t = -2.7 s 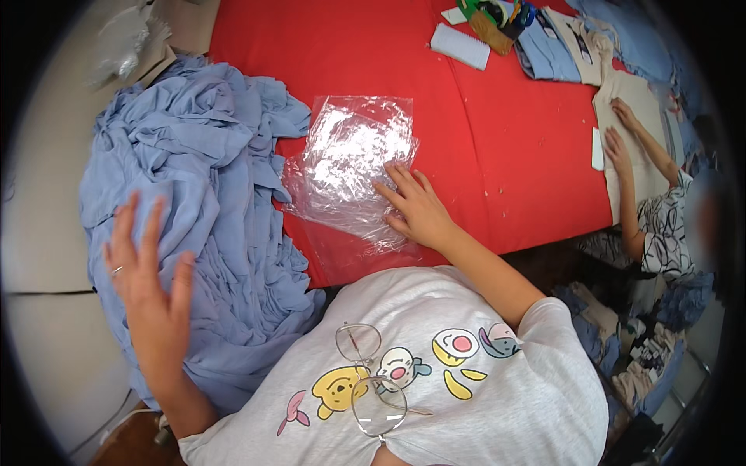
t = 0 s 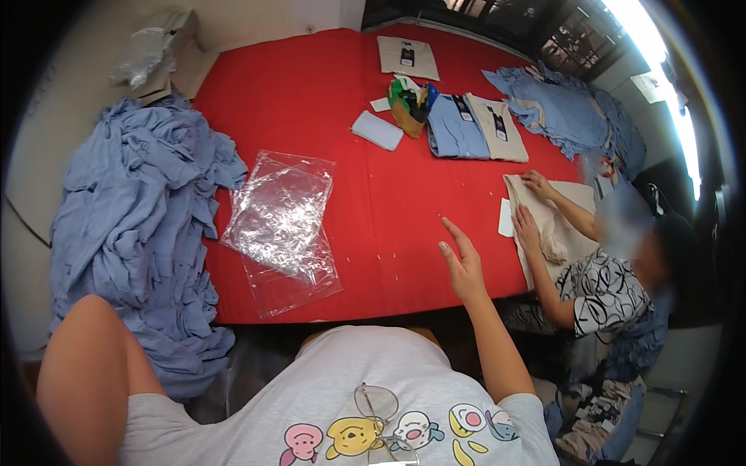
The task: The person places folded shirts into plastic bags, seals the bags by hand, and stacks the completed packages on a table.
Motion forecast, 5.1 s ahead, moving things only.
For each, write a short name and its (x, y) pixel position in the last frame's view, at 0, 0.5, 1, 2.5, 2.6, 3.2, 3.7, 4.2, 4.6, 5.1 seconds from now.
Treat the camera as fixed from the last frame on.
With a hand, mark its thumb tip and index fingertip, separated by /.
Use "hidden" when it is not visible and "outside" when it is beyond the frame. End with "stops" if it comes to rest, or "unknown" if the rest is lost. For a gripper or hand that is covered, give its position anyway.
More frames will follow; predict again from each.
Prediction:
folded light blue shirt with tag: (457, 128) (457, 128) (457, 128) (457, 128) (457, 128) (440, 246) (443, 259) (444, 262) (437, 268) (437, 269)

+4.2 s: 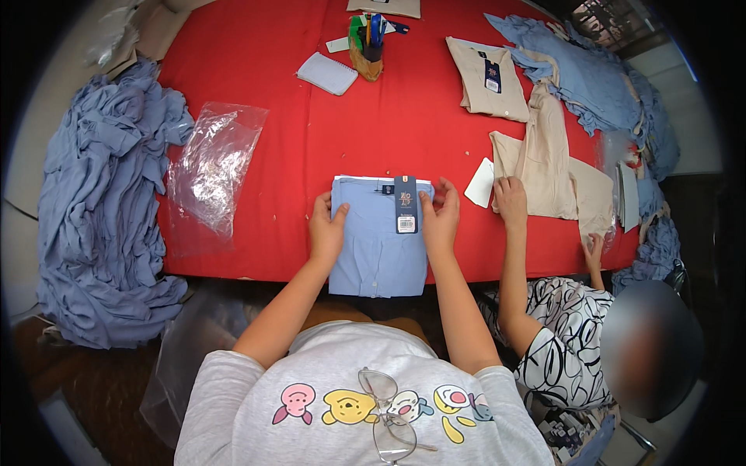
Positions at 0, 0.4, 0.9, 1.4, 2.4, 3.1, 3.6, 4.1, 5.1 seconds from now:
blue thread snips: hidden hidden hidden hidden hidden (375, 40) (383, 40) (394, 228) (376, 245)
left hand: (344, 203)/(338, 195) (364, 220)/(368, 193) (364, 273)/(343, 228) (366, 274)/(342, 229) (364, 282)/(357, 247) (365, 242)/(366, 236) (363, 249)/(362, 247) (363, 245)/(365, 238) (356, 239)/(358, 234)
right hand: (424, 192)/(433, 182) (370, 209)/(376, 180) (361, 250)/(368, 243) (361, 250)/(367, 245) (376, 234)/(377, 231) (405, 85)/(406, 81) (401, 26)/(403, 20) (411, 227)/(396, 209) (372, 251)/(381, 252)

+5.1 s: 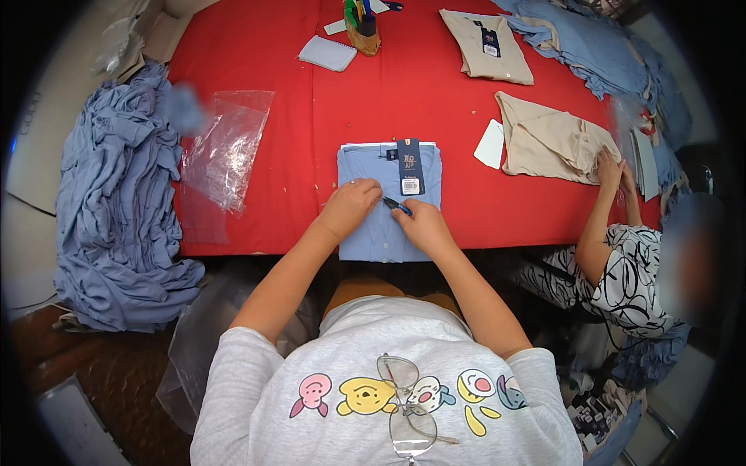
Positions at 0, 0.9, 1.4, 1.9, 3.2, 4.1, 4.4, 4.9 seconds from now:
clear plastic bag: (205, 186) (205, 186) (205, 186) (205, 186) (450, 208) (510, 306) (487, 352) (467, 326)
blue thread snips: (396, 206) (396, 207) (463, 168) (446, 155) hidden (458, 165) stops
left hand: (375, 203)/(376, 196) (377, 203)/(381, 192) (341, 274)/(341, 268) (246, 219)/(239, 210) (398, 212)/(404, 194) (463, 282)/(454, 218) (460, 294)/(476, 268) (456, 262)/(454, 258)
right hand: (393, 213)/(403, 215) (393, 211)/(401, 214) (458, 167)/(461, 171) (451, 159)/(456, 149) (483, 235)/(474, 221) (489, 310)/(485, 311) (505, 308)/(495, 319) (491, 250)/(479, 262)

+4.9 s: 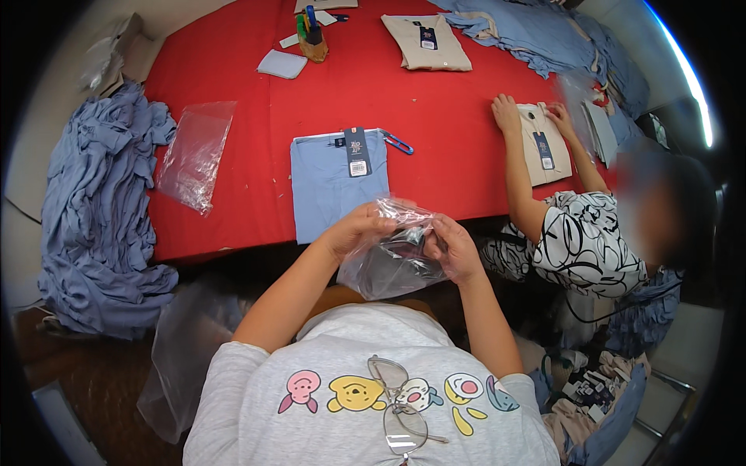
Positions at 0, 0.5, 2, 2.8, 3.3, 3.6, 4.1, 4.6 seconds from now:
clear plastic bag: (393, 253) (368, 262) (346, 254) (352, 256) (353, 262) (348, 257) (349, 250) (352, 242)
left hand: (398, 224)/(399, 224) (352, 274)/(341, 272) (291, 229)/(288, 227) (306, 231)/(303, 227) (299, 256)/(296, 253) (290, 237)/(288, 236) (300, 213)/(304, 208) (305, 205)/(305, 199)
right hand: (437, 217)/(427, 231) (402, 249)/(400, 247) (384, 225)/(388, 221) (389, 220)/(393, 219) (389, 234)/(391, 229) (386, 234)/(390, 229) (389, 216)/(393, 213) (369, 170)/(384, 153)

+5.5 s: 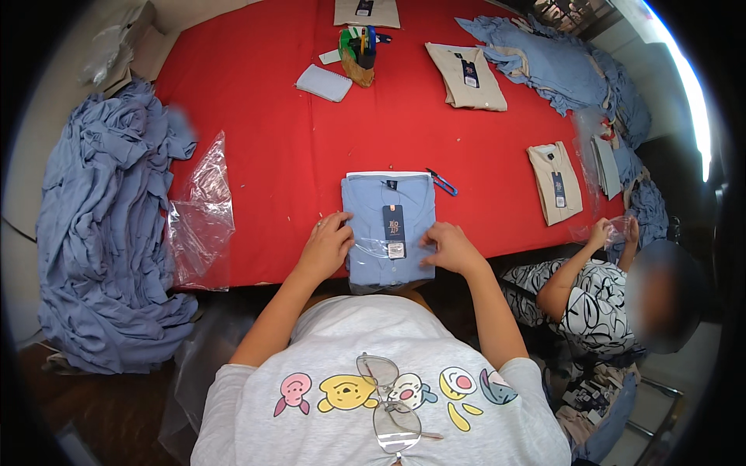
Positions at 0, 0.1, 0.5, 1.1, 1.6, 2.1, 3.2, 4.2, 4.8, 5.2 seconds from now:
folded light blue shirt with tag: (389, 230) (391, 230) (389, 226) (391, 220) (394, 209) (394, 209) (393, 208) (365, 220) (376, 218) (369, 217)
clear plastic bag: (389, 266) (391, 265) (391, 256) (391, 250) (395, 241) (395, 234) (366, 156) (359, 172) (376, 157) (375, 160)
left hand: (352, 242)/(348, 238) (353, 239)/(350, 234) (350, 225)/(351, 219) (348, 213)/(348, 209) (351, 206)/(350, 204) (348, 203)/(345, 201) (339, 225)/(354, 213) (320, 138)/(324, 145) (349, 221)/(351, 199) (337, 201)/(329, 180)
right hand: (422, 257)/(425, 245) (432, 256)/(434, 247) (429, 229)/(431, 226) (432, 223)/(438, 222) (440, 214)/(444, 213) (438, 197)/(440, 194) (429, 185)/(425, 175) (402, 255)/(415, 228) (422, 271)/(426, 263) (382, 239)/(381, 226)

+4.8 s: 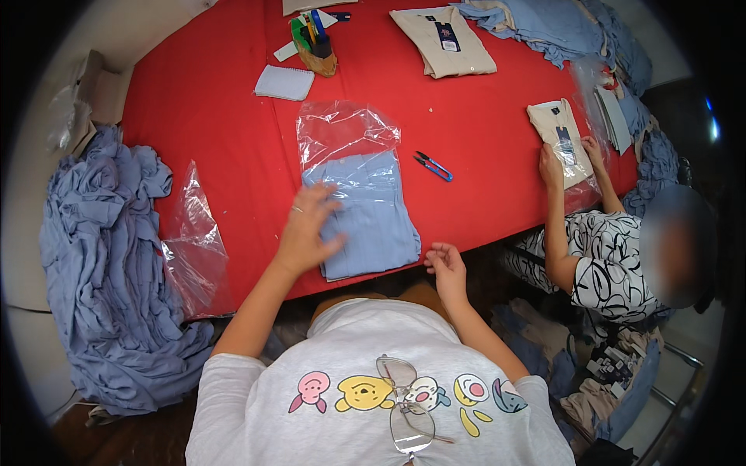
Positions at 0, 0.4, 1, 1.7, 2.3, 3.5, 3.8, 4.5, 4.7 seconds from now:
folded light blue shirt with tag: (364, 214) (356, 215) (362, 216) (351, 199) (338, 186) (338, 193) (341, 193) stops
clear plastic bag: (350, 149) (349, 152) (347, 153) (328, 161) (294, 148) (285, 156) (292, 155) (336, 160) (334, 160)
left hand: (336, 223)/(332, 200) (321, 202)/(309, 182) (318, 204)/(307, 192) (330, 219)/(331, 215) (346, 166)/(346, 156) (344, 166)/(339, 164) (357, 176)/(352, 174) (373, 213)/(375, 207) (342, 214)/(343, 207)
right hand: (425, 255)/(428, 245) (374, 235)/(369, 223) (329, 214)/(328, 209) (374, 244)/(366, 253) (373, 211)/(371, 210) (425, 204)/(429, 200) (376, 211)/(374, 211) (365, 219)/(360, 218) (366, 223)/(358, 223)

